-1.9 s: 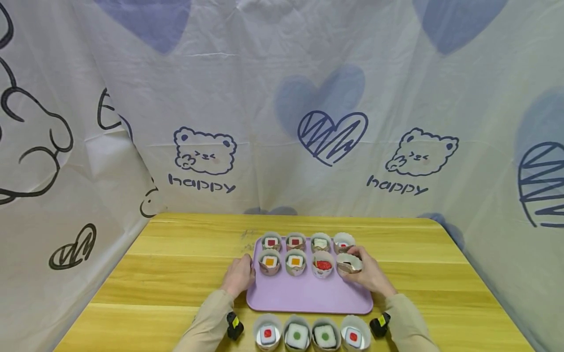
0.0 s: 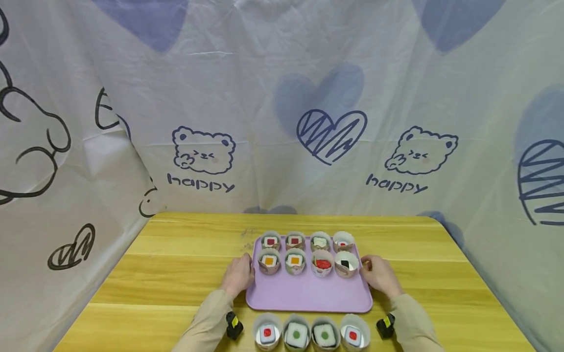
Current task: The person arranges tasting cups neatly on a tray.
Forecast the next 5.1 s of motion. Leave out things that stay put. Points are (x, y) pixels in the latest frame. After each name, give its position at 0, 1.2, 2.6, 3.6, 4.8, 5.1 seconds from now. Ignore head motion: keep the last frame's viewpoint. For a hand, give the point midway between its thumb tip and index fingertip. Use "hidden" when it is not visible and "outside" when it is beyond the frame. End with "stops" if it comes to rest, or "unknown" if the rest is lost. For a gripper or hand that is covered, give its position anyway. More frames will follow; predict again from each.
paper cup with red-dot sushi: (267, 332) (267, 332) (267, 332) (267, 333) (264, 303) (263, 295)
left hand: (252, 263) (257, 262) (274, 325) (275, 328) (268, 300) (268, 291)

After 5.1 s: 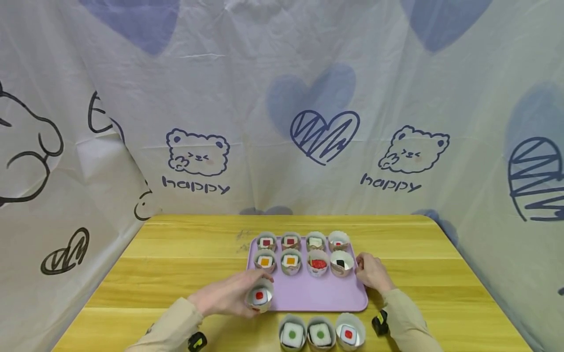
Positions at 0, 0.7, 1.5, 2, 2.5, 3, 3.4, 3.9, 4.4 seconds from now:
left hand: (263, 291) (265, 282) (266, 284) (265, 284) (265, 284) (266, 282) stops

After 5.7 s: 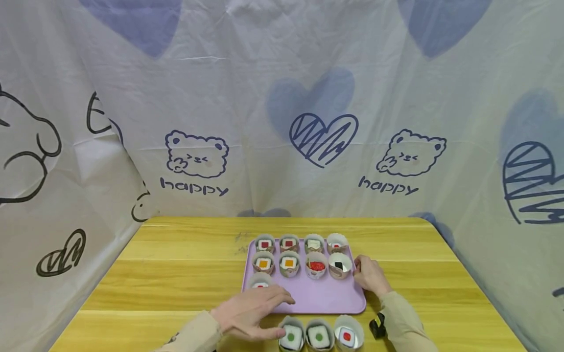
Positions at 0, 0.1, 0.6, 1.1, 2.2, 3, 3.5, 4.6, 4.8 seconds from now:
paper cup with green-dot sushi: (291, 336) (291, 336) (291, 336) (291, 336) (288, 334) (287, 310) (288, 299) (289, 287) (290, 287)
left hand: (288, 309) (290, 315) (292, 327) (294, 329) (295, 326) (291, 303) (292, 291) (292, 281) (293, 282)

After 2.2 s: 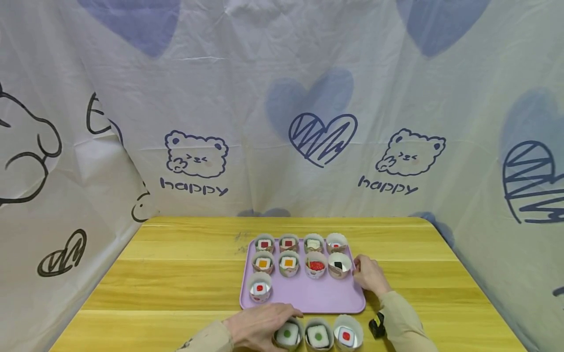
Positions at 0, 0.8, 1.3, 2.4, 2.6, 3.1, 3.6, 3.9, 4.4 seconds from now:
paper cup with green-dot sushi: (287, 333) (286, 310) (287, 299) (289, 286) stops
left hand: (294, 326) (290, 302) (291, 291) (292, 281) stops

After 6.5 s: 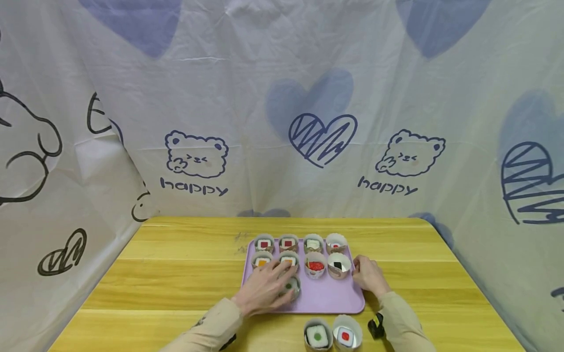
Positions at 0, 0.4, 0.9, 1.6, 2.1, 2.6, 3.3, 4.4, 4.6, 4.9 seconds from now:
left hand: (293, 272) (267, 247) (241, 250) (245, 264) stops
right hand: (349, 265) (349, 265) (349, 265) (349, 265) (349, 266) (349, 265) (345, 253) (309, 290) (306, 301) (301, 313)

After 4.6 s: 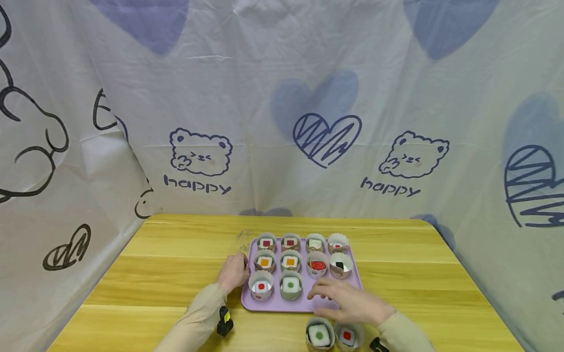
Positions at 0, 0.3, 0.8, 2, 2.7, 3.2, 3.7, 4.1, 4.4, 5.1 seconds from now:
paper cup with green-dot sushi: (320, 334) (320, 334) (320, 334) (317, 336) (317, 335) (318, 328) (321, 309) (323, 296) (321, 281) (318, 279)
right hand: (309, 300) (303, 312) (301, 323) (301, 338) (301, 338) (307, 326) (310, 310) (313, 295) (311, 280) (311, 277)

